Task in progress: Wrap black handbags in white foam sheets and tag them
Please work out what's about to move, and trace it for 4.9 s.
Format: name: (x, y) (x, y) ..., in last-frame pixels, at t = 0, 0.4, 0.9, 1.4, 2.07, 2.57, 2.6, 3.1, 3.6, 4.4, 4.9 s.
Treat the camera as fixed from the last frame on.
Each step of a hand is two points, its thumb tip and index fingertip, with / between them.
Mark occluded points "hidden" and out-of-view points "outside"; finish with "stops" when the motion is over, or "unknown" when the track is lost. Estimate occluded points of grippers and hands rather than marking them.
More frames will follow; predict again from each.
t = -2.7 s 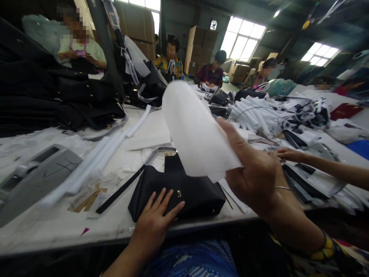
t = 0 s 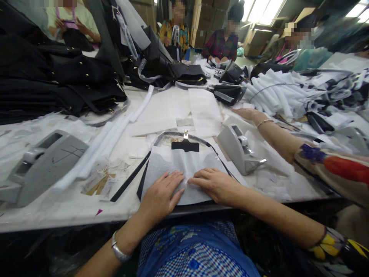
thin white wrapping sheet: (184, 175) (185, 177) (189, 170) (188, 147) (190, 130) (188, 128) (188, 128) (190, 139) (209, 150) (197, 187) (197, 187)
left hand: (182, 190)/(186, 177) (182, 190)/(186, 178) (181, 194)/(187, 180) (175, 193)/(179, 180) (178, 164)/(175, 158) (178, 160)/(178, 154) (178, 160)/(178, 154) (187, 182)/(189, 168) (182, 186)/(192, 173) (187, 190)/(186, 176) (183, 201)/(195, 197)
right hand: (201, 187)/(188, 182) (203, 192)/(187, 186) (203, 192)/(188, 182) (204, 191)/(193, 176) (200, 161)/(199, 159) (196, 162)/(188, 153) (196, 163)/(187, 154) (197, 162)/(187, 154) (187, 138)/(188, 137) (193, 179)/(185, 178) (191, 183)/(184, 183)

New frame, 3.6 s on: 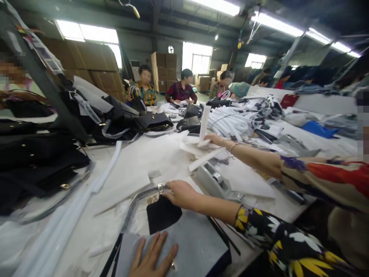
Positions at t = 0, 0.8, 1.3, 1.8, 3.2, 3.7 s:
black handbag with flap and gold clasp: (170, 239) (168, 262) (169, 268) (167, 260) (169, 263) (169, 263)
thin white wrapping sheet: (176, 246) outside stops
rectangular white foam pad: hidden hidden hidden hidden (165, 266) (166, 276)
left hand: (170, 274)/(177, 247) outside/(171, 256) outside outside outside outside
right hand: (163, 196)/(165, 193) (179, 260)/(170, 264) (178, 270)/(170, 271) (173, 268)/(173, 267) (187, 275)/(168, 260) outside/(171, 273)

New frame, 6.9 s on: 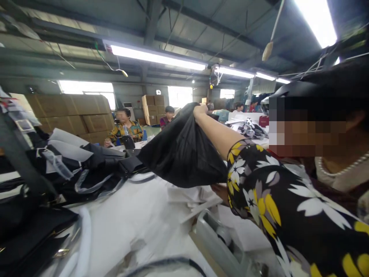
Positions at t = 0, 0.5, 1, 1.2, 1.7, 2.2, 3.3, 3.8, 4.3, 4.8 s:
large black fabric sack: hidden (174, 181) (197, 163) stops
black handbag with wrapped handles: hidden hidden (165, 130) (165, 130) (165, 130) outside (98, 206) (109, 246) (177, 172) (180, 177)

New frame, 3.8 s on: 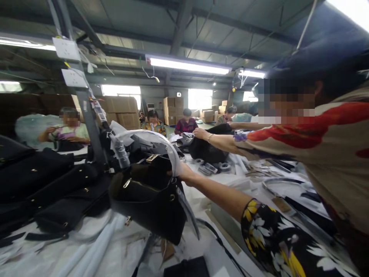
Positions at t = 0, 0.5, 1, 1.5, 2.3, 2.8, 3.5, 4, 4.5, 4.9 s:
black handbag with flap and gold clasp: (187, 269) (187, 269) (187, 269) outside outside outside outside stops
black handbag with wrapped handles: (150, 196) (196, 159) (198, 164) stops
white foam tube: hidden outside outside (141, 263) outside outside stops
right hand: (168, 169)/(171, 173) (174, 161)/(169, 156) (94, 273)/outside (174, 272)/(163, 254) outside outside outside outside outside (114, 273)/(128, 261)

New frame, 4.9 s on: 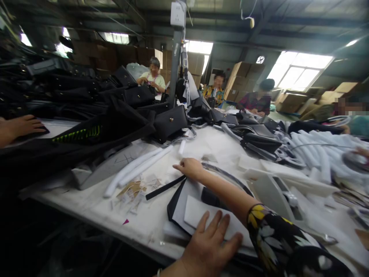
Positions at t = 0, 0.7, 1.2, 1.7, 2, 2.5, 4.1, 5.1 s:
black handbag with flap and gold clasp: (210, 215) (210, 215) (210, 215) (210, 215) (210, 215) (210, 215) (218, 213) (216, 212)
rectangular white foam pad: (214, 222) (219, 222) (224, 223) (221, 222) (219, 222) (217, 220) (223, 223) (216, 215)
narrow translucent white strip: hidden (185, 154) (221, 144) (264, 141) (274, 198) outside (301, 273) outside
left hand: (232, 247)/(239, 235) (233, 248)/(240, 234) (225, 242)/(242, 234) (219, 237)/(242, 234) (221, 240)/(240, 234) (224, 243)/(237, 233) (237, 260)/(263, 258) (241, 256)/(257, 251)
right hand: (174, 167)/(180, 168) (185, 142)/(187, 144) (224, 139)/(227, 142) (271, 135)/(272, 136) (273, 223)/(267, 214) (266, 276)/(257, 267) (295, 246)/(287, 257) unknown

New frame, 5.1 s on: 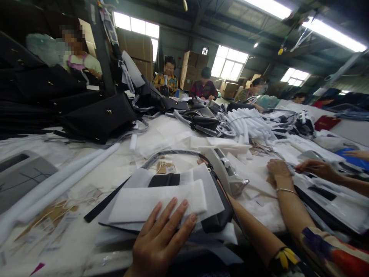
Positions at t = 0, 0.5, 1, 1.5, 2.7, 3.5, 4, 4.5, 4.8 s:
black handbag with flap and gold clasp: (164, 199) (166, 200) (160, 193) (170, 200) (168, 201) (172, 202) (172, 201) (173, 199) (171, 198)
rectangular white foam pad: (159, 202) (159, 202) (155, 191) (166, 198) (167, 200) stops
narrow translucent white strip: (216, 236) (210, 246) (213, 240) (205, 248) (205, 250) (205, 257) (203, 273) outside (204, 204)
left hand: (182, 230)/(193, 218) (185, 230)/(196, 219) (178, 213)/(187, 198) (186, 219)/(198, 205) (187, 221)/(201, 210) (194, 224)/(201, 212) (194, 223)/(202, 212) (192, 223)/(201, 212) (192, 224)/(197, 217)

